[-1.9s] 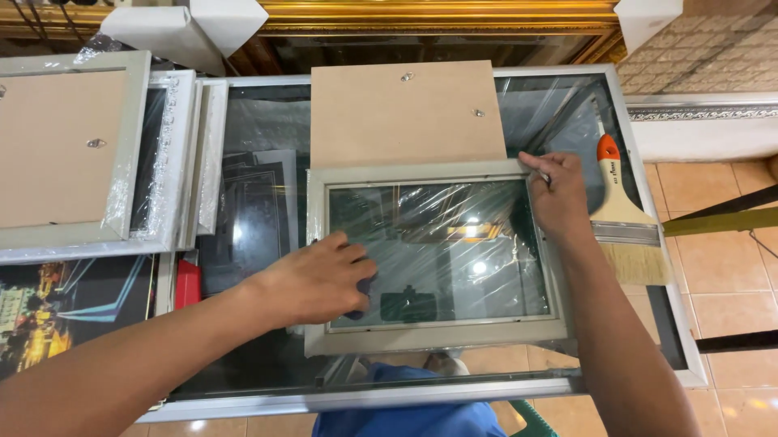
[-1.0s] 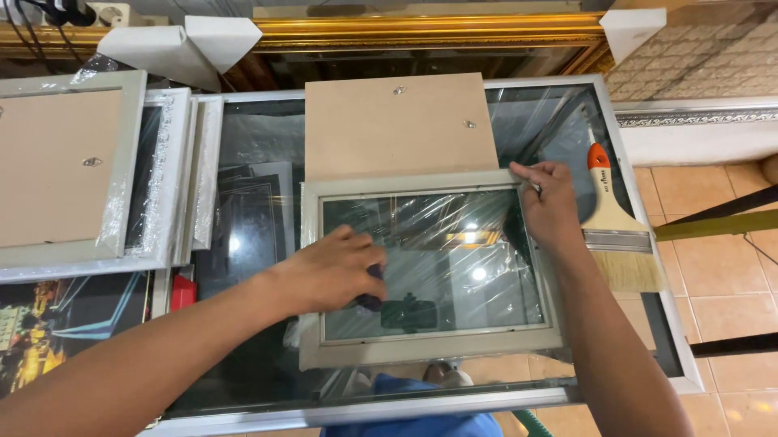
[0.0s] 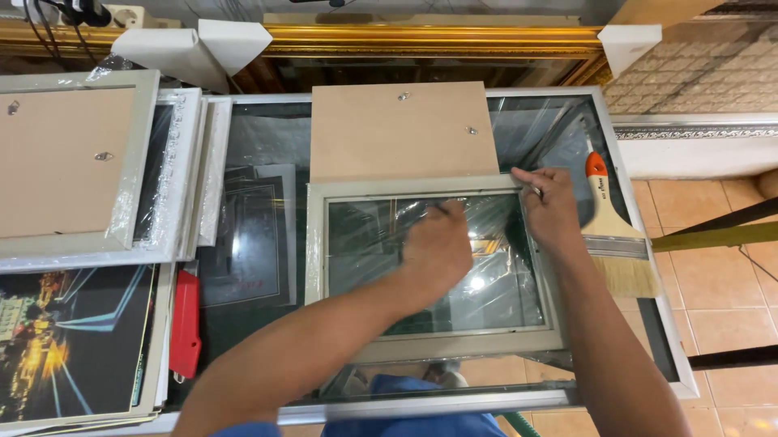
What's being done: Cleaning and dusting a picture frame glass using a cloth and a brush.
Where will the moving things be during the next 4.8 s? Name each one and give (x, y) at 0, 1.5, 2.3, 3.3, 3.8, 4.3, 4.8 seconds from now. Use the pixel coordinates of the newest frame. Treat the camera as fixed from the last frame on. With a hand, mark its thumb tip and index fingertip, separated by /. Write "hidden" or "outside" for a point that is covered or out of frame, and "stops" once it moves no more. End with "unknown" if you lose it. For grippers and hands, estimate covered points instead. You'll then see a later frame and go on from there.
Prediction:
dark navy cloth: hidden (339, 221) (396, 258) (407, 223) (348, 224) (480, 230) (364, 278)
left hand: (450, 237)/(442, 209) (329, 181)/(324, 185) (329, 181)/(325, 185) (340, 185)/(326, 184) stops
right hand: (530, 195)/(512, 172) (355, 238)/(339, 210) (395, 283)/(396, 241) (410, 238)/(418, 208) (340, 244)/(352, 211) (480, 245)/(490, 218) (380, 297)/(359, 274)

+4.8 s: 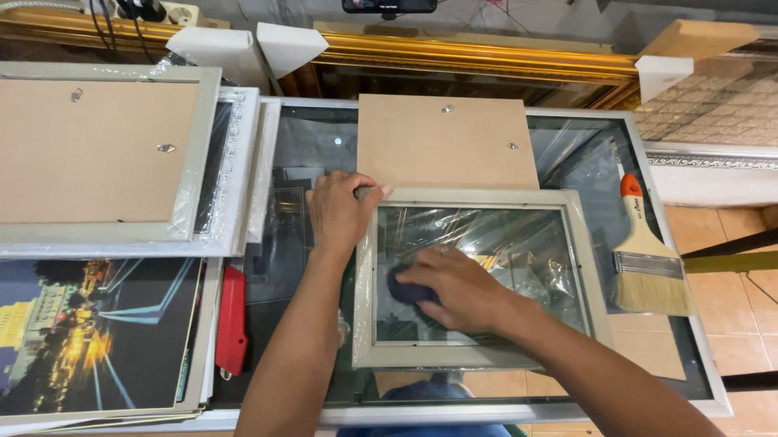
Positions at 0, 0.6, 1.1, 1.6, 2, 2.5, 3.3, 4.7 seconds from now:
dark navy cloth: (410, 285) (409, 302) (571, 320) (397, 311) (532, 296) (399, 231) (423, 219) (422, 248)
right hand: (426, 305)/(404, 281) (428, 312)/(405, 310) (594, 333)/(569, 344) (412, 308)/(404, 326) (549, 317)/(526, 286) (405, 251)/(405, 221) (426, 235)/(437, 212) (421, 265)/(432, 242)

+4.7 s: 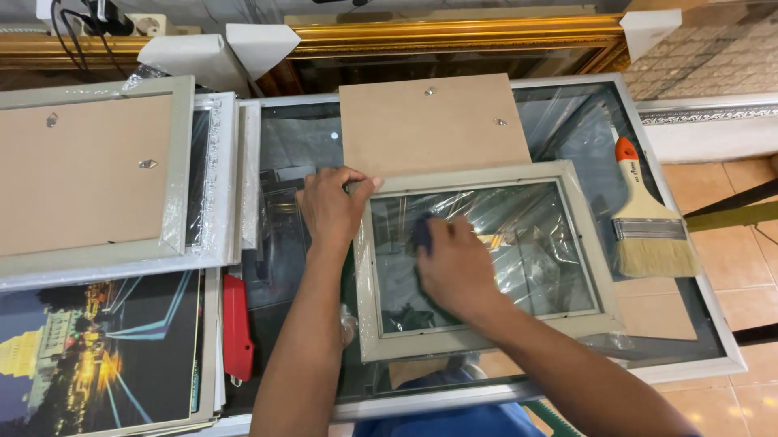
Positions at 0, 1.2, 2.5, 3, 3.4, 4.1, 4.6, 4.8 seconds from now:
dark navy cloth: (423, 234) (428, 309) (380, 219) (545, 201) (579, 300) (505, 275) (566, 109) (584, 129)
right hand: (423, 251)/(432, 226) (449, 321)/(420, 306) (380, 240)/(385, 214) (541, 213)/(557, 195) (586, 312)/(572, 296) (518, 291)/(501, 265) (562, 116)/(579, 109) (588, 115)/(629, 81)

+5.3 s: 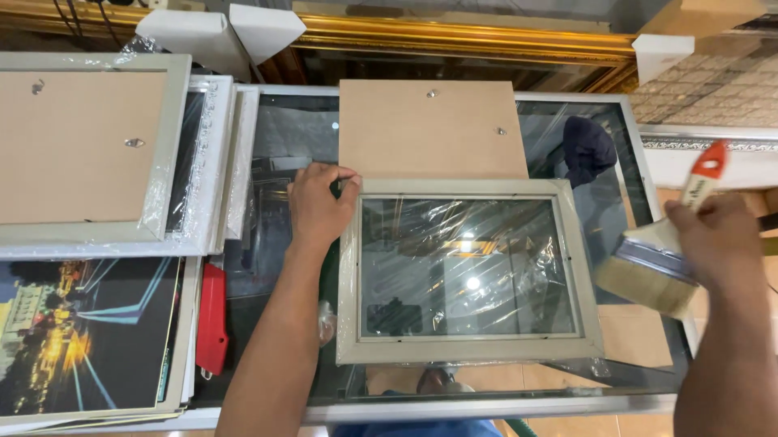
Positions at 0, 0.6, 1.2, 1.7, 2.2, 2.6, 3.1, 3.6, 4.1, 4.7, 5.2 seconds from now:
wide paintbrush with orange-tipped handle: (669, 235) (530, 216) (464, 272) (537, 309) (484, 369) (405, 251) (362, 213) (389, 175) (409, 162) (453, 172) (481, 346)
left hand: (356, 183)/(353, 179) (358, 178)/(354, 177) (356, 176)/(353, 175) (365, 184)/(354, 179) (366, 181)/(355, 177) (366, 180)/(355, 177) (349, 170)/(346, 160) (349, 172)/(352, 169) (364, 179)/(356, 175) stops
right hand: (677, 210)/(690, 217) (529, 206)/(522, 191) (450, 272)/(439, 244) (539, 325)/(515, 311) (497, 389)/(474, 367) (430, 266)/(417, 247) (385, 228)/(370, 203) (398, 176)/(389, 154) (419, 162)/(412, 149) (465, 174)/(461, 151) (490, 370)/(472, 347)

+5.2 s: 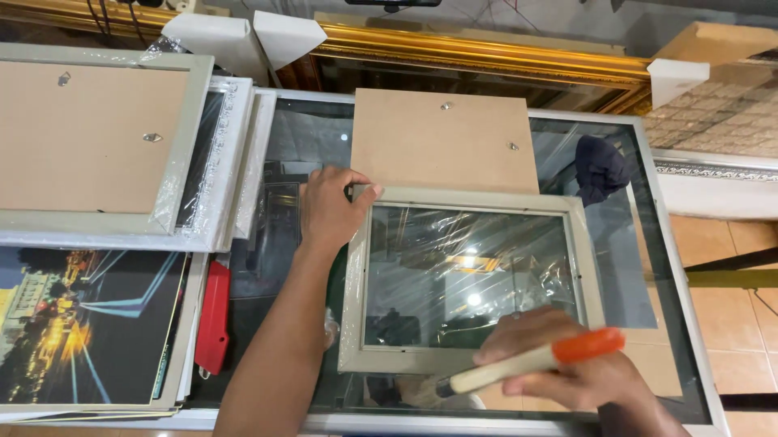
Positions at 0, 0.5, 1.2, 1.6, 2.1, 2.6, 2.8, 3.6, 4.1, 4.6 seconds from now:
wide paintbrush with orange-tipped handle: (498, 371) (531, 315) (468, 285) (466, 249) (460, 208) (529, 218) (502, 231) (472, 265) (556, 295) (362, 289)
left hand: (376, 192)/(365, 188) (358, 176)/(351, 199) (472, 289)/(485, 257) (470, 233)/(454, 217) (461, 202)/(460, 193) (532, 213)/(533, 192) (512, 230)/(515, 218) (478, 264)/(483, 252) (567, 296)/(568, 287) (366, 292)/(376, 277)
right hand: (501, 397)/(483, 371) (539, 335)/(511, 308) (476, 305)/(479, 277) (584, 196)/(554, 186) (594, 192)/(556, 180) (606, 186)/(554, 175) (593, 191)/(553, 181) (594, 190)/(555, 184) (571, 190)/(541, 182) (552, 204)/(544, 193)

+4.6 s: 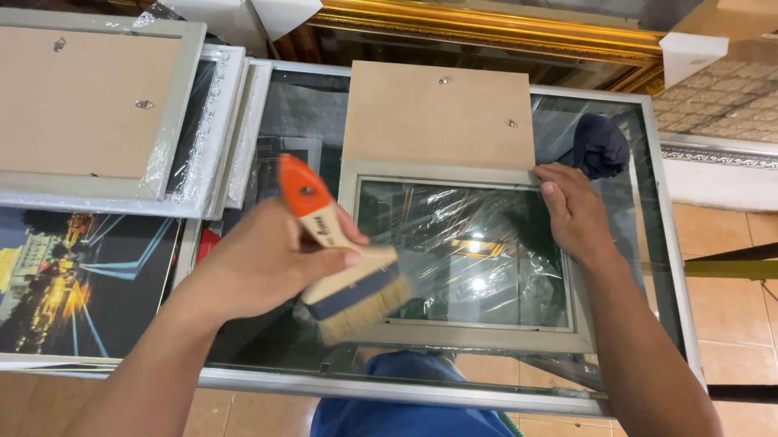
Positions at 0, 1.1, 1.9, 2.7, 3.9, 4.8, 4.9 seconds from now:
wide paintbrush with orange-tipped handle: (340, 261) (469, 259) (532, 188) (566, 194) (386, 192) (431, 203) (423, 257)
left hand: (344, 264)/(355, 250) (482, 266)/(480, 244) (526, 170)/(528, 147) (585, 198)/(573, 181) (345, 134)/(346, 127) (370, 164)/(356, 166) (369, 162)/(357, 167)
right hand: (545, 186)/(538, 174) (559, 179)/(534, 170) (575, 170)/(542, 156) (643, 169)/(577, 147) (387, 200)/(384, 183) (431, 214)/(410, 187) (423, 267)/(399, 250)

